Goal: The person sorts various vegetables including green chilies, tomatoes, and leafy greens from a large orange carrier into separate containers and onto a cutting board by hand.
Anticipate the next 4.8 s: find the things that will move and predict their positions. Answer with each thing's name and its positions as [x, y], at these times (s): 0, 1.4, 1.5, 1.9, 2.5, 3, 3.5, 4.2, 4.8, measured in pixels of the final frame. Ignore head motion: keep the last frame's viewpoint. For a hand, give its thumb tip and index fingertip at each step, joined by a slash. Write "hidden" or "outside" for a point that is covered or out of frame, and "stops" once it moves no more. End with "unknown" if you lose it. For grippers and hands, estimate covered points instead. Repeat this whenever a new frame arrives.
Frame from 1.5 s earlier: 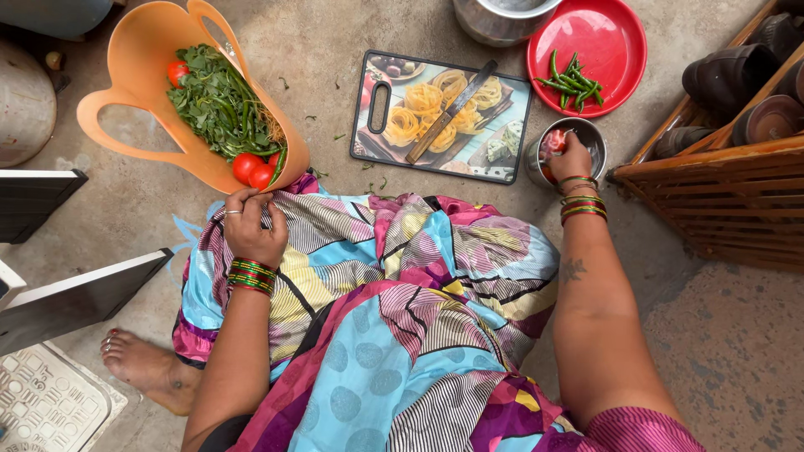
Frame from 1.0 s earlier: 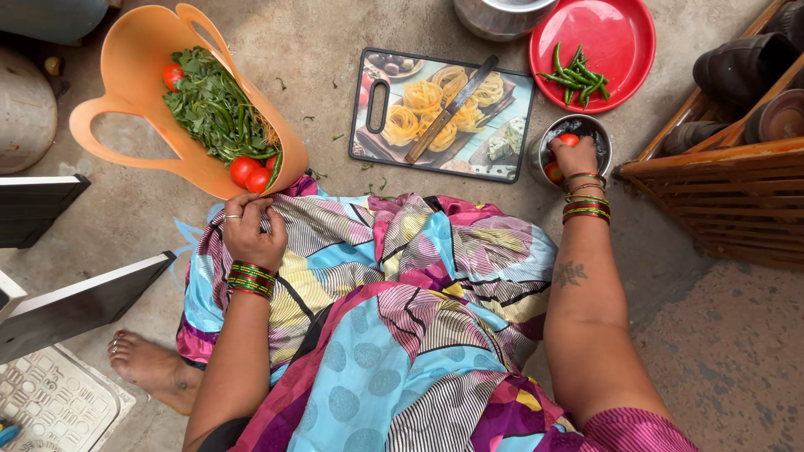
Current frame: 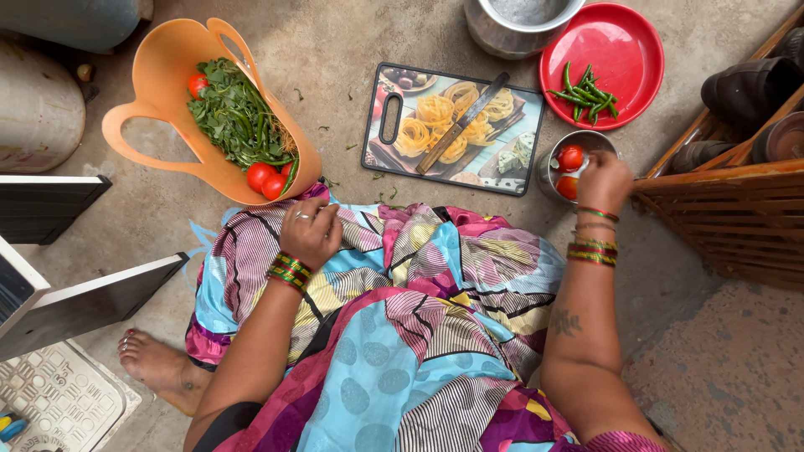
pasta-print cutting board: [454, 129] [454, 129] [454, 129] [454, 129] [454, 129] [455, 125] [440, 141] [409, 171] [407, 150]
wooden-handled knife: [462, 123] [462, 123] [462, 123] [462, 123] [462, 123] [459, 120] [443, 137] [411, 160] [399, 143]
aluminium pot: [521, 20] [521, 20] [521, 20] [521, 15] outside outside outside outside [525, 15]
left hand: [334, 215]/[333, 205] [471, 50]/[456, 56] [492, 24]/[470, 41] [486, 7]/[476, 31] [374, 107]/[354, 102] [381, 125]/[356, 116] [365, 114]/[350, 116] [299, 169]/[292, 160] [286, 176]/[278, 163]
right hand: [594, 158]/[593, 153] [617, 116]/[623, 111] [617, 116]/[621, 114] [612, 111]/[616, 110] [586, 96]/[588, 93] [578, 94]/[580, 92] [579, 95]/[580, 94] [561, 21]/[564, 32] [529, 88]/[526, 89]

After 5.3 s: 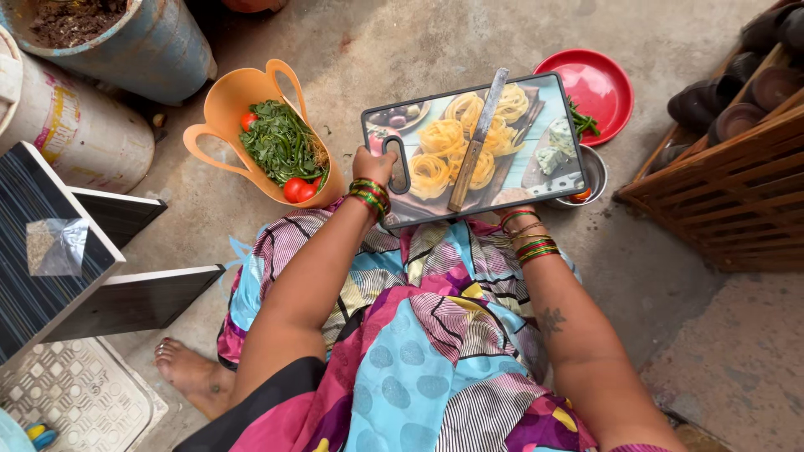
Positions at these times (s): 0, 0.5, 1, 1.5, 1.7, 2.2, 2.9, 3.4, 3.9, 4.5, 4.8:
pasta-print cutting board: [474, 149] [462, 161] [451, 162] [443, 157] [442, 158] [444, 151] [444, 157] [445, 156] [449, 153] [452, 150] [457, 151]
wooden-handled knife: [479, 139] [466, 151] [456, 152] [448, 146] [449, 148] [442, 144] [449, 146] [449, 147] [450, 141] [451, 140] [458, 139]
blue striped wooden stool: [44, 249] [44, 249] [44, 249] [44, 249] [44, 249] [44, 249] [44, 249] [44, 249] [44, 249] [9, 266] outside
left hand: [392, 152]/[376, 153] [392, 157]/[378, 157] [380, 166]/[374, 158] [373, 164]/[363, 159] [373, 162]/[347, 159] [407, 221]/[369, 180] [390, 212]/[363, 187] [379, 208]/[361, 184] [284, 238]/[265, 231] [81, 295]/[94, 281] [229, 231]/[228, 224]
right hand: [492, 204]/[499, 205] [480, 193]/[475, 189] [489, 212]/[489, 201] [490, 197]/[483, 199] [492, 200]/[485, 202] [509, 206]/[500, 208] [487, 194]/[483, 200] [481, 195]/[471, 202] [478, 191]/[463, 199] stops

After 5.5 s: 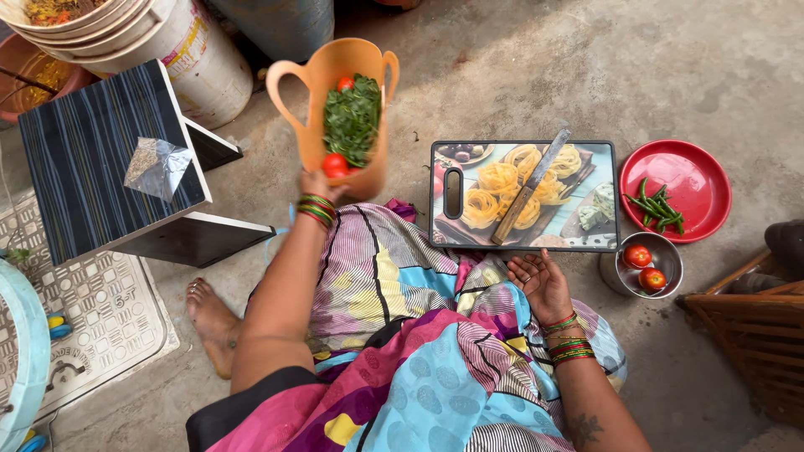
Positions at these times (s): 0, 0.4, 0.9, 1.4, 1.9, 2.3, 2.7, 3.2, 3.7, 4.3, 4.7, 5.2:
orange plastic carrier basket: [343, 119] [291, 100] [311, 90] stops
pasta-print cutting board: [524, 196] [524, 196] [526, 194] [529, 197] [532, 198] [532, 203] [563, 212] [658, 330] [684, 391] [682, 412] [670, 401] [665, 391]
wooden-handled knife: [530, 186] [530, 185] [531, 184] [535, 186] [537, 188] [540, 195] [574, 202] [679, 322] [701, 381] [700, 404] [688, 391] [681, 381]
blue striped wooden stool: [113, 161] [113, 161] [109, 154] [127, 150] [127, 164] [86, 184] [32, 167] [242, 141] [591, 112] [600, 172] [593, 171] [599, 162]
clear plastic spice packet: [157, 168] [157, 168] [157, 168] [173, 156] [167, 179] [128, 212] [14, 239] [182, 174] [540, 156] [543, 204] [536, 198] [516, 179]
left hand: [320, 168]/[321, 159] [269, 148]/[276, 151] [173, 188]/[184, 172] [194, 171]/[195, 165] [186, 200]/[186, 196] [143, 239]/[145, 228] [27, 303]/[27, 280] [126, 273]/[170, 216] [474, 172]/[478, 180] [501, 201]/[508, 204] [492, 195]/[496, 207] [468, 168]/[475, 180]
right hand: [547, 252]/[527, 258] [544, 252]/[524, 255] [539, 247]/[521, 249] [529, 239]/[515, 243] [531, 234]/[520, 240] [548, 238]/[537, 239] [587, 260]/[577, 257] [682, 399]/[669, 383] outside/[691, 439] outside outside/[676, 448] outside/[674, 434]

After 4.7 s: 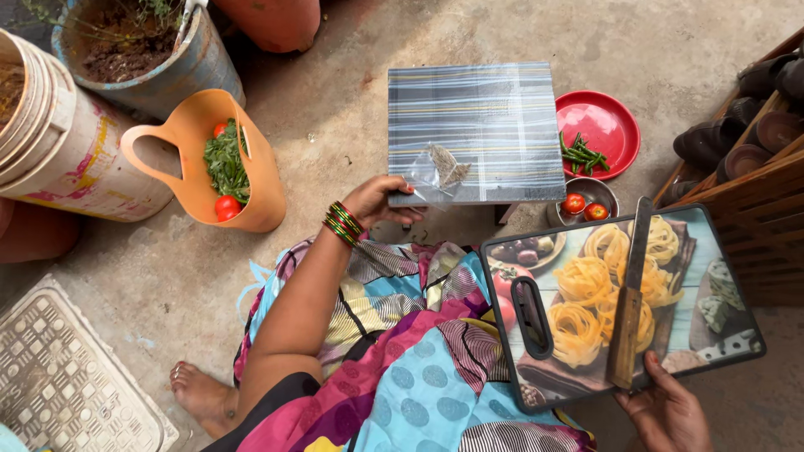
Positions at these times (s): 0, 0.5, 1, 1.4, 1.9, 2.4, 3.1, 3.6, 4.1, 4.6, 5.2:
pasta-print cutting board: [621, 306] [611, 297] [617, 290] [603, 283] [572, 296] [585, 304] [575, 315] [588, 348] [574, 284] [471, 102] [479, 116]
wooden-handled knife: [631, 291] [620, 283] [627, 280] [615, 271] [590, 279] [606, 289] [595, 301] [605, 337] [593, 274] [494, 84] [494, 102]
aluminium pot: hidden hidden hidden [531, 204] [531, 204] hidden hidden [578, 243] [637, 388] [677, 313] [663, 315]
clear plastic spice packet: [438, 173] [415, 163] [289, 157] [222, 186] [246, 175] stops
left hand: [404, 185]/[412, 194] [373, 169]/[384, 177] [275, 150]/[278, 158] [283, 177]/[263, 181] [475, 275]/[480, 262] [486, 284]/[506, 286] [473, 274]/[494, 281] [474, 280]/[497, 291] [435, 241]/[459, 238] [353, 101]/[371, 108] [370, 85]/[387, 96]
right hand: [655, 357]/[640, 345] [642, 348]/[630, 332] [641, 346]/[624, 330] [631, 341]/[617, 327] [613, 350]/[602, 341] [626, 371]/[604, 359] [621, 410]/[601, 361] [649, 382]/[634, 359] [694, 372]/[677, 369] [707, 368]/[697, 367] [695, 354]/[690, 351]

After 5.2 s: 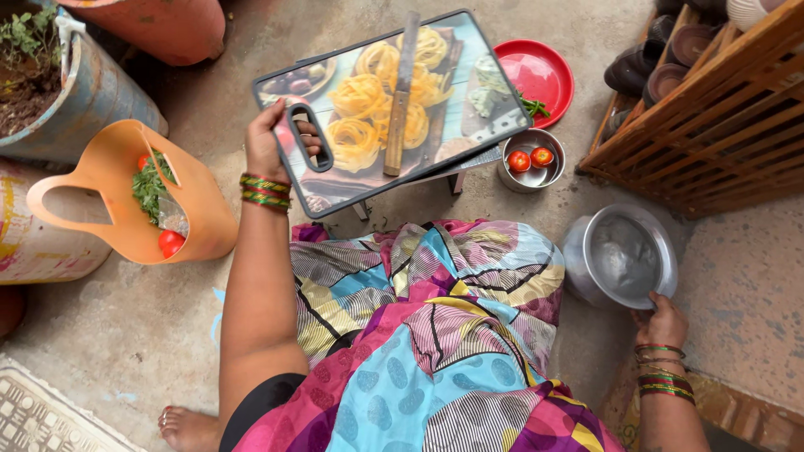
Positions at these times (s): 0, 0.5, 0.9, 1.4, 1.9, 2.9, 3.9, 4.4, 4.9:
orange plastic carrier basket: [144, 192] [144, 192] [144, 192] [150, 219] [173, 237] [183, 235] [172, 213] stops
aluminium pot: [622, 257] [618, 268] [627, 273] stops
red plastic plate: [533, 83] [533, 83] [533, 83] [533, 83] [533, 83] [533, 83] [533, 83] [518, 73] [518, 72]
bunch of green chilies: [534, 108] [534, 108] [534, 108] [534, 108] [534, 108] [534, 108] [534, 108] [512, 107] [508, 107]
left hand: [277, 104]/[298, 111] [270, 101]/[294, 112] [244, 195]/[247, 199] [200, 260]/[175, 259] [210, 275]/[216, 271] [244, 274]/[215, 265] [415, 267]/[414, 253] [502, 271]/[521, 255] [497, 265]/[519, 253]
right hand: [656, 288]/[652, 286] [648, 288]/[668, 296] [608, 261]/[623, 254] [529, 242]/[531, 238] [525, 243]/[525, 241] [539, 244]/[541, 247] [536, 134]/[537, 132] [549, 113]/[557, 115] [551, 116]/[557, 117]

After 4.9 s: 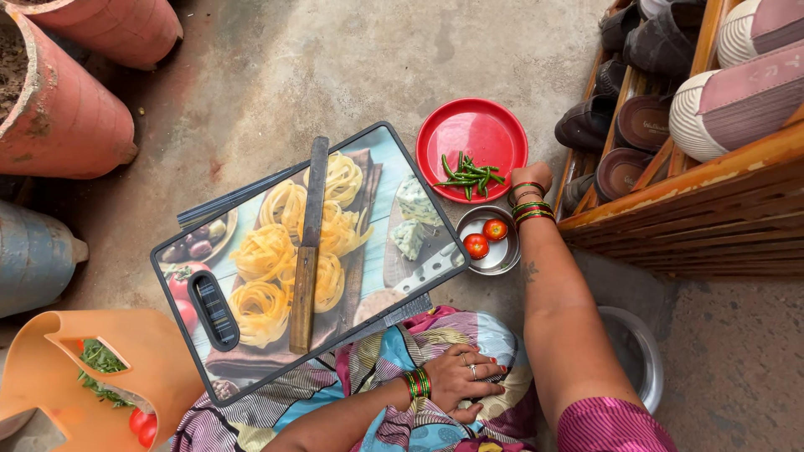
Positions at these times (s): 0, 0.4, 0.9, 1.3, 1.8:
red plastic plate: [472, 151] [480, 152] [471, 122] [402, 97] [371, 91]
bunch of green chilies: [470, 176] [477, 176] [468, 152] [396, 126] [367, 121]
right hand: [521, 172]/[528, 171] [525, 165]/[532, 169] [520, 147]/[519, 150] [446, 128]/[447, 133] [413, 126]/[418, 127]

